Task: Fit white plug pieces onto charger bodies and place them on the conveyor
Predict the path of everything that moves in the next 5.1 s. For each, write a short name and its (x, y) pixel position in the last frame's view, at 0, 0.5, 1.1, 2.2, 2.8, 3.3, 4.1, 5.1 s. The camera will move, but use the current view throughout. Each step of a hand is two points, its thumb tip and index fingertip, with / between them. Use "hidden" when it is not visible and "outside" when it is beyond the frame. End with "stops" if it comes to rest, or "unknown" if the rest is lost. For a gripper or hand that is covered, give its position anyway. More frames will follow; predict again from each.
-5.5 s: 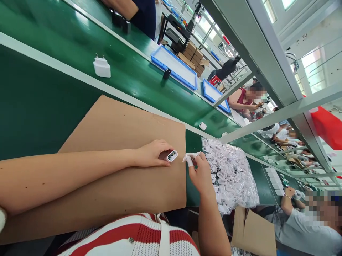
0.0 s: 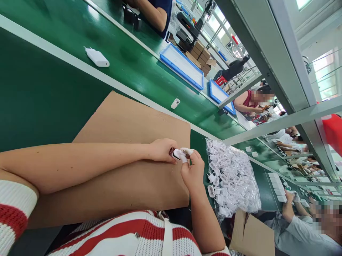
white charger body: (176, 154) (174, 153) (175, 154) (162, 97) stops
white two-pin plug piece: (179, 154) (178, 154) (178, 155) (164, 91) stops
white charger body: (175, 104) (175, 104) (175, 104) hidden (187, 160) (178, 158) (177, 156) (173, 154)
white two-pin plug piece: hidden hidden hidden (228, 181) (206, 171) (184, 159) (183, 156) (179, 153)
right hand: (185, 157)/(180, 151) (186, 160)/(179, 152) (184, 162)/(178, 155) (217, 179)/(217, 175) (204, 166)/(206, 159) (180, 163)/(184, 150) (189, 157)/(184, 151) (184, 156)/(181, 152)

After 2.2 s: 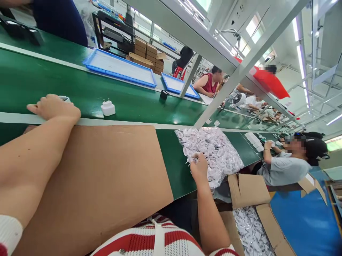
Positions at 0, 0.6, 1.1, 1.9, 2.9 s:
white charger body: hidden (131, 161) (121, 164) (118, 163) (115, 163)
white two-pin plug piece: (192, 159) (161, 162) (134, 161) (127, 160) (123, 159)
right hand: (193, 161)/(193, 158) (171, 157)/(172, 150) (144, 166)/(147, 152) (151, 156)/(143, 153) (148, 157)/(142, 155)

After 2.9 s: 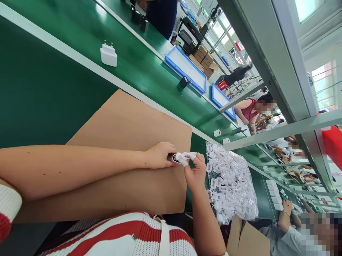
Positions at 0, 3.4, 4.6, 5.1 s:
white charger body: (175, 158) (109, 61) stops
white two-pin plug piece: (180, 157) (108, 53) stops
white charger body: (217, 133) (217, 133) (176, 154) (177, 154)
white two-pin plug piece: hidden (250, 202) (182, 154) (192, 158)
right hand: (185, 160)/(181, 155) (209, 182)/(207, 178) (185, 162)/(179, 161) (186, 161)/(185, 152)

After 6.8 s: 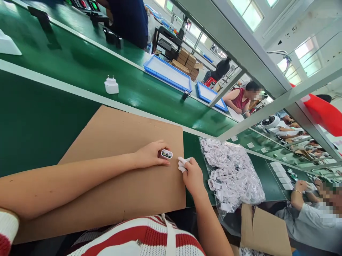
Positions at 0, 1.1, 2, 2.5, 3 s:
white charger body: (166, 154) (166, 156) (165, 155) (159, 113) (86, 75)
white two-pin plug piece: (181, 163) (163, 150) (170, 153) (174, 114) (178, 110)
left hand: (172, 162)/(167, 155) (169, 162)/(162, 158) (170, 161)/(163, 159) (171, 119)/(165, 116) (209, 126)/(207, 117)
right hand: (182, 167)/(179, 160) (174, 156)/(168, 152) (171, 159)/(167, 151) (239, 198)/(239, 188) (243, 186)/(244, 184)

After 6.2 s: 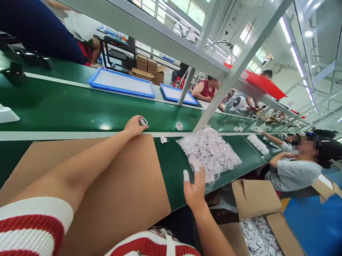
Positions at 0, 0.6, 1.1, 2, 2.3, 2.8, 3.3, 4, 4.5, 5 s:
white charger body: (143, 122) (111, 168) (105, 163) (101, 163) (96, 166) (89, 168) (91, 169) (48, 118) outside outside
white two-pin plug piece: (164, 140) (159, 142) (137, 161) (122, 159) (110, 160) (101, 165) (97, 166) (51, 112) outside outside
white charger body: (179, 126) (179, 126) (179, 126) (179, 126) (179, 126) (179, 126) (179, 126) (179, 126) (111, 122) (146, 165)
white two-pin plug piece: hidden hidden hidden hidden hidden hidden hidden (190, 159) (178, 159) (124, 163)
left hand: (150, 128)/(146, 121) (131, 174)/(124, 157) (130, 169)/(121, 159) (125, 169)/(131, 163) (125, 170)/(131, 164) (126, 169)/(128, 168) (127, 168)/(126, 169) (84, 122)/(68, 115) (110, 128)/(106, 118) (134, 173)/(130, 166)
right hand: (187, 172)/(189, 162) (161, 142)/(158, 137) (141, 160)/(140, 159) (135, 164)/(136, 156) (133, 160)/(130, 157) (137, 162)/(125, 163) (131, 163)/(124, 162) (193, 159)/(195, 157) (182, 161)/(185, 153) (141, 161)/(143, 159)

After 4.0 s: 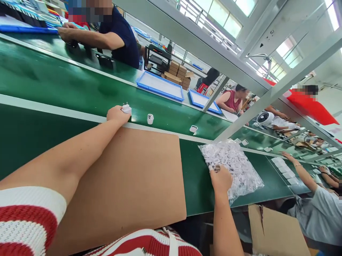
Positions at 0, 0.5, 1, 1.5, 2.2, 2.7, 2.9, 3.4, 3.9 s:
white charger body: (126, 111) (61, 100) stops
white two-pin plug piece: (126, 107) (62, 94) stops
white charger body: (150, 119) (150, 119) (156, 161) (151, 159) (156, 160) (135, 130) (124, 114) stops
white two-pin plug piece: (213, 168) (206, 166) (167, 159) (153, 156) (158, 158) (136, 127) (123, 110) stops
white charger body: (193, 129) (193, 129) (193, 129) (193, 129) (193, 129) (193, 129) (193, 129) (157, 119) (159, 167)
white two-pin plug piece: hidden hidden hidden hidden hidden (215, 175) (219, 176) (190, 175) (173, 168)
left hand: (132, 115)/(123, 108) (148, 123)/(147, 114) (164, 168)/(161, 160) (164, 165)/(156, 164) (165, 164)/(160, 161) unknown
right hand: (214, 169)/(216, 167) (207, 168)/(210, 161) (172, 159)/(173, 157) (168, 161)/(161, 156) (166, 165)/(165, 155) (217, 181)/(217, 175) (219, 179)/(218, 173) (191, 177)/(190, 170) (178, 170)/(174, 165)

